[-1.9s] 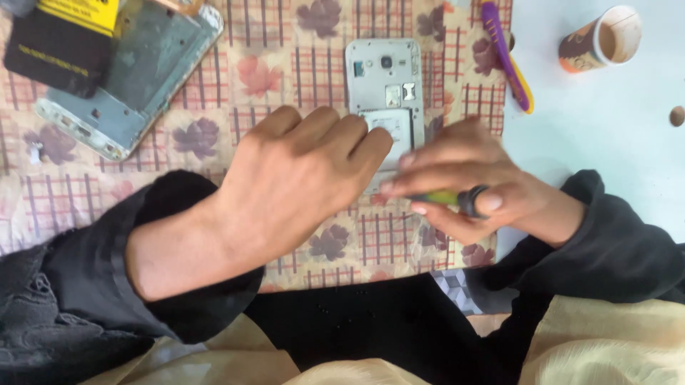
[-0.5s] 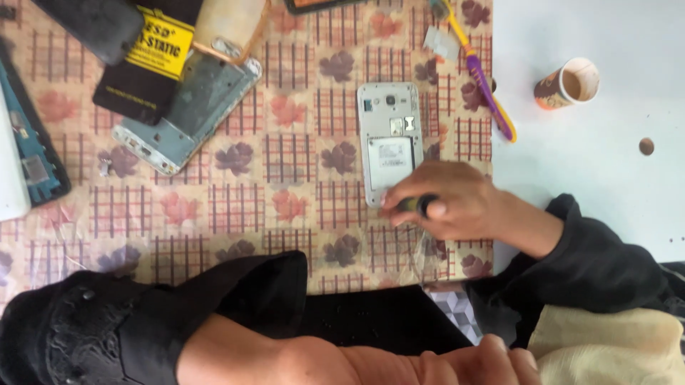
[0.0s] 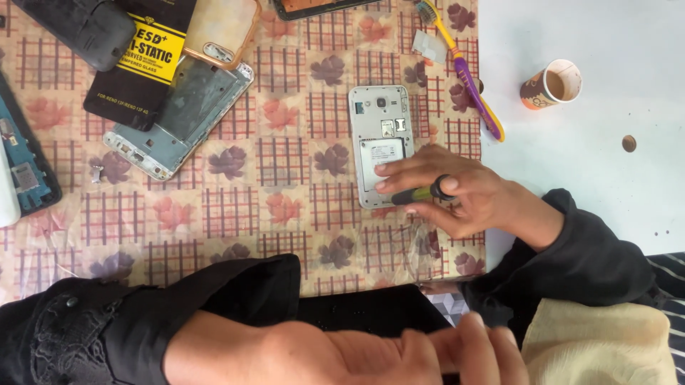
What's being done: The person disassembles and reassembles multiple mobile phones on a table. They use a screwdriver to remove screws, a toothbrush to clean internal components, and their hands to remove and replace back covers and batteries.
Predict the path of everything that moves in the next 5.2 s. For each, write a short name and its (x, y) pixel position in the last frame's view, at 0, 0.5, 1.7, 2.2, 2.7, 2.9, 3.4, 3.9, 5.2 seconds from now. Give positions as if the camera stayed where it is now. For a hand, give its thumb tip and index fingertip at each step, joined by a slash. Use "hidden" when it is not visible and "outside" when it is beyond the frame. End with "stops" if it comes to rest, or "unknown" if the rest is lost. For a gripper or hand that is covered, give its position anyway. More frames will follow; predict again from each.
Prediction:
green and black screwdriver: (422, 194) (423, 206) (448, 204) (522, 184) (506, 191) (505, 193) (467, 212) (449, 211) (446, 207)
left hand: (473, 377)/(476, 331) (392, 124)/(390, 97) (392, 160)/(399, 130) (402, 163)/(403, 124) (400, 167)/(406, 130) (400, 165)/(408, 122) (382, 133)/(387, 111) (382, 139)/(388, 122) (367, 182)/(369, 176)
right hand: (408, 208)/(444, 179) (393, 217)/(440, 199) (414, 225)/(417, 196) (456, 180)/(486, 155) (445, 200)/(472, 168) (446, 204)/(470, 171) (447, 248)/(440, 205) (429, 240)/(433, 206) (430, 222)/(473, 186)

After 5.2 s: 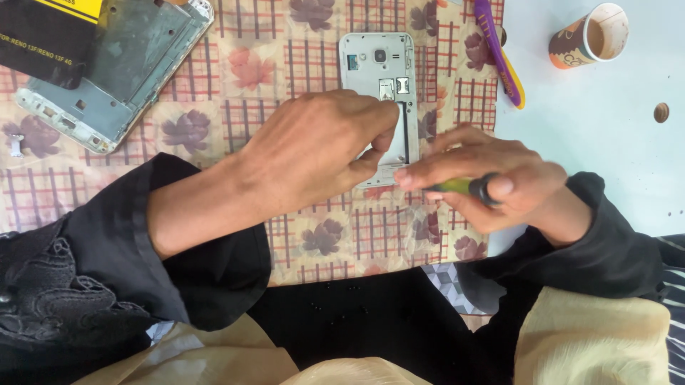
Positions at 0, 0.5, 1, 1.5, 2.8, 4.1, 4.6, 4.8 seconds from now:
green and black screwdriver: (454, 186) (455, 180) (549, 180) (539, 195) (503, 188) (477, 155) (467, 157) (474, 163)
left hand: (361, 151)/(363, 143) (363, 142)/(379, 131) (392, 153)/(399, 122) (401, 164)/(412, 130) (387, 130)/(397, 96) (294, 167)/(310, 171) (327, 155)/(351, 139) (313, 150)/(360, 128)
right hand: (431, 200)/(496, 165) (417, 207)/(499, 163) (481, 182)/(504, 159) (474, 196)/(494, 173) (457, 193)/(467, 172) (438, 173)/(531, 126) (466, 183)/(521, 129) (445, 189)/(515, 134)

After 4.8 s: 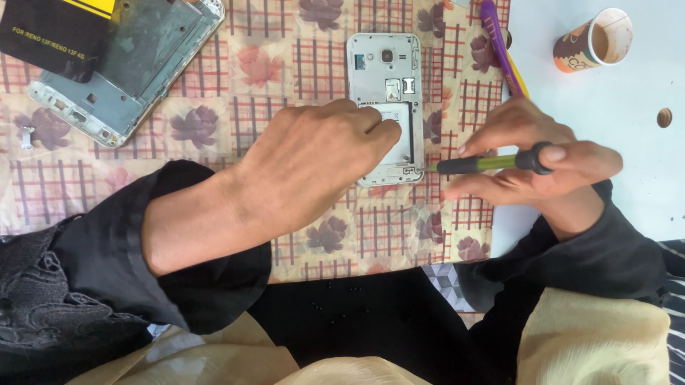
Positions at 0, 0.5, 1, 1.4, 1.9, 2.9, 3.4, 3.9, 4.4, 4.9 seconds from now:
green and black screwdriver: (486, 164) (480, 165) (483, 161) (482, 158) (478, 154) (480, 160) (475, 168) (535, 166) (535, 183) (512, 192)
left hand: (323, 148)/(370, 127) (324, 149)/(365, 121) (325, 151)/(363, 128) (323, 154)/(366, 130) (329, 156)/(371, 131) (325, 156)/(379, 124) (335, 156)/(382, 120) (403, 153)/(419, 118) (399, 158)/(425, 123) (394, 161)/(424, 131)
right hand: (455, 189)/(530, 135) (458, 179)/(524, 139) (443, 185)/(535, 128) (434, 183)/(496, 132) (468, 163)/(527, 131) (444, 179)/(536, 132) (442, 181)/(530, 145) (465, 181)/(499, 150) (475, 204)/(493, 165) (462, 213)/(478, 173)

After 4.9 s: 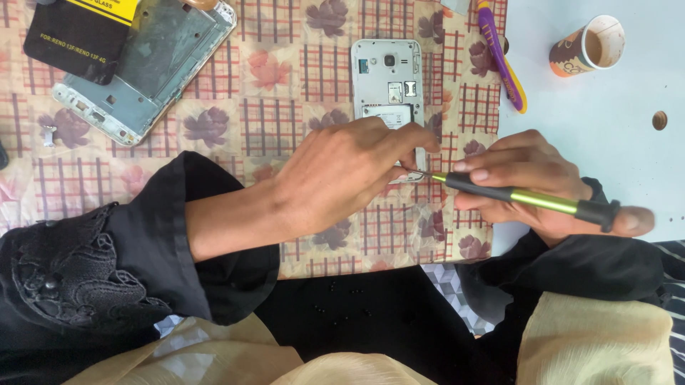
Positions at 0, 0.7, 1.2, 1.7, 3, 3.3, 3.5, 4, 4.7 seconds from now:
green and black screwdriver: (514, 196) (480, 198) (461, 198) (437, 184) (420, 168) (421, 170) (426, 157) (421, 172) (429, 169)
left hand: (397, 165)/(427, 136) (359, 150)/(378, 121) (360, 151)/(375, 126) (350, 147)/(374, 126) (370, 157)/(381, 126) (369, 151)/(380, 124) (370, 154)/(379, 124) (366, 158)/(378, 124) (369, 158)/(375, 129)
right hand: (464, 216)/(480, 176) (436, 215)/(450, 180) (416, 207)/(432, 180) (412, 206)/(412, 183) (393, 197)/(446, 145) (401, 191)/(453, 144) (408, 189)/(459, 125) (390, 195)/(452, 146) (411, 192)/(469, 145)

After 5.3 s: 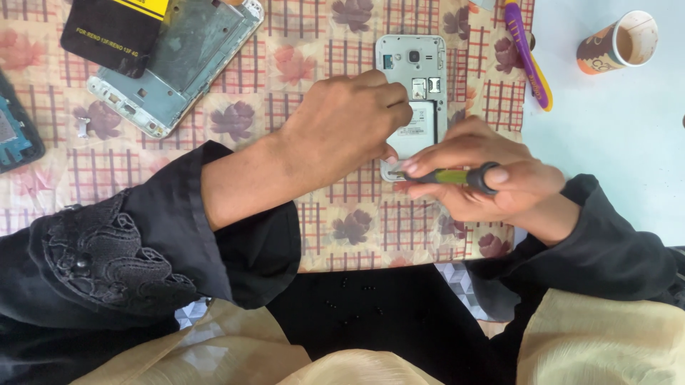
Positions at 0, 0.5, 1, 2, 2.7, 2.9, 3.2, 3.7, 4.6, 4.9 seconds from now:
green and black screwdriver: (444, 176) (451, 172) (570, 111) (420, 143) (380, 78) stops
white phone without back cover: (412, 107) (417, 108) (424, 109) outside outside stops
paper cup: (616, 44) (616, 44) (616, 44) (616, 44) (616, 44) (616, 44) (631, 41) (604, 78) outside outside
left hand: (384, 154)/(395, 122) (370, 169)/(398, 130) (372, 162)/(386, 143) (289, 17)/(272, 2) (329, 83)/(338, 75) (327, 83)/(339, 70) (327, 79)/(338, 67) (332, 83)/(343, 70) (330, 83)/(337, 75) (333, 89)/(340, 81)
right hand: (410, 193)/(455, 162) (402, 189)/(450, 151) (507, 112)/outside (424, 161)/(476, 184) (566, 95)/(645, 43) (601, 92)/outside (588, 78)/outside (546, 101)/outside (472, 384)/(500, 370) (500, 370)/(538, 369)

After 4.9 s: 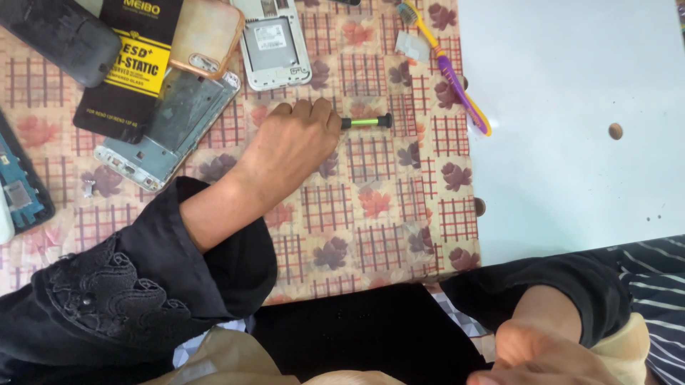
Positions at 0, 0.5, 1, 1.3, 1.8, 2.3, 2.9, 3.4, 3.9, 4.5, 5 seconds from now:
green and black screwdriver: (341, 124) (341, 124) (341, 124) (341, 124) (341, 124) (341, 124) (337, 149) (336, 153) (371, 165) (425, 162) (435, 166)
paper cup: (474, 365) outside outside outside (501, 17) (482, 21) stops
black Nokia phone: (64, 36) (64, 36) (64, 36) (64, 36) (64, 36) (64, 36) hidden hidden (90, 65) (339, 169) (342, 174)
left hand: (304, 134)/(309, 127) (300, 167)/(307, 156) (302, 156)/(311, 144) (289, 154)/(298, 142) (376, 228)/(395, 195) outside (217, 117)/(160, 81) unknown
right hand: (474, 353)/(497, 340) (496, 362)/(531, 360) outside/(619, 382) (610, 189)/outside (483, 28)/outside (401, 96)/(427, 52) (358, 170)/(353, 149) (356, 165)/(352, 152) (381, 176)/(391, 157) (438, 184)/(452, 155) (431, 182)/(440, 172)

